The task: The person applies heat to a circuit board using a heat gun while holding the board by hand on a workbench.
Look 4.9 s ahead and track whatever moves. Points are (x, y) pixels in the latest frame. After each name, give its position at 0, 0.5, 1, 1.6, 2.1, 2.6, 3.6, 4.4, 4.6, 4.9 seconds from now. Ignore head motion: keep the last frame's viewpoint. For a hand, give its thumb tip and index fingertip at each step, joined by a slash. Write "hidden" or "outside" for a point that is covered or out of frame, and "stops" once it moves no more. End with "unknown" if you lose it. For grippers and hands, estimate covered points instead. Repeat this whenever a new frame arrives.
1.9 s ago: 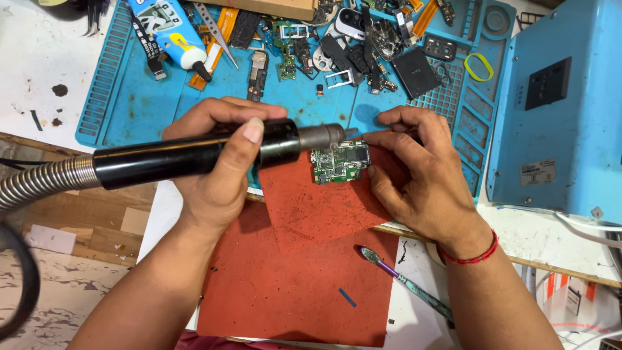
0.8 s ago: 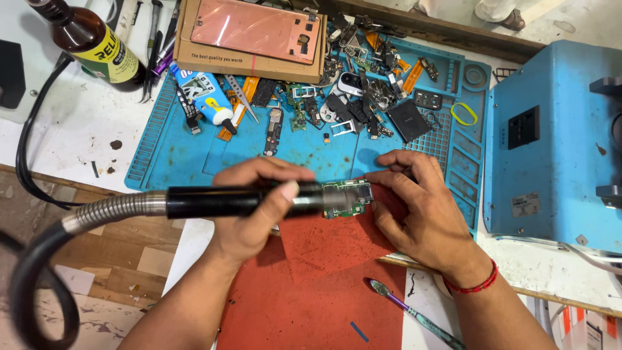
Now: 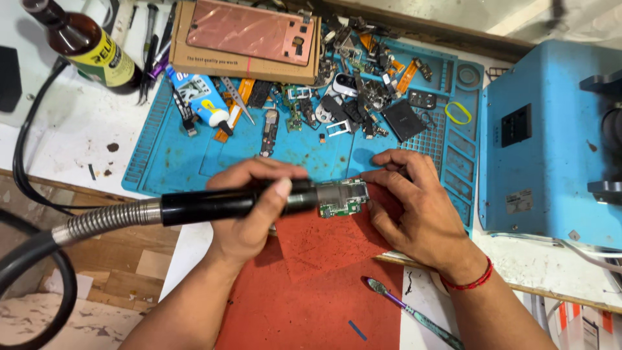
black hot air gun with hose: (233, 203) (238, 208) (235, 206) (235, 193) (242, 195) (224, 195) (224, 195) (218, 195) (222, 191) (225, 199)
left hand: (283, 183)/(286, 180) (287, 190)/(288, 187) (279, 191)/(283, 192) (275, 174)/(282, 175) (282, 178)/(287, 176) (268, 175)/(276, 172) (275, 176)/(279, 175) (263, 174)/(272, 173) (270, 173)/(277, 173) (270, 181)/(276, 179)

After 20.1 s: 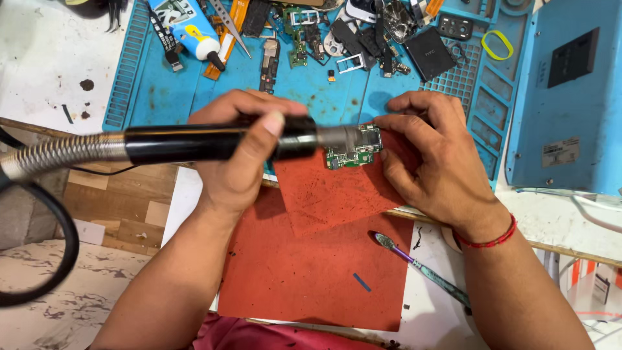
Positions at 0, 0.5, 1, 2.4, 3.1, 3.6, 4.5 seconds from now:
black hot air gun with hose: (216, 142) (213, 144) (219, 144) (221, 156) (241, 144) (216, 140) (222, 150)
left hand: (278, 119)/(282, 120) (282, 124)/(283, 123) (278, 124)/(286, 122) (280, 133)/(284, 128) (244, 122)/(255, 121) (253, 113)/(263, 108) (277, 123)/(278, 118)
right hand: (387, 153)/(379, 119) (396, 153)/(388, 130) (393, 157)/(386, 120) (394, 158)/(391, 122) (398, 180)/(400, 129) (379, 185)/(383, 135) (385, 163)/(383, 125)

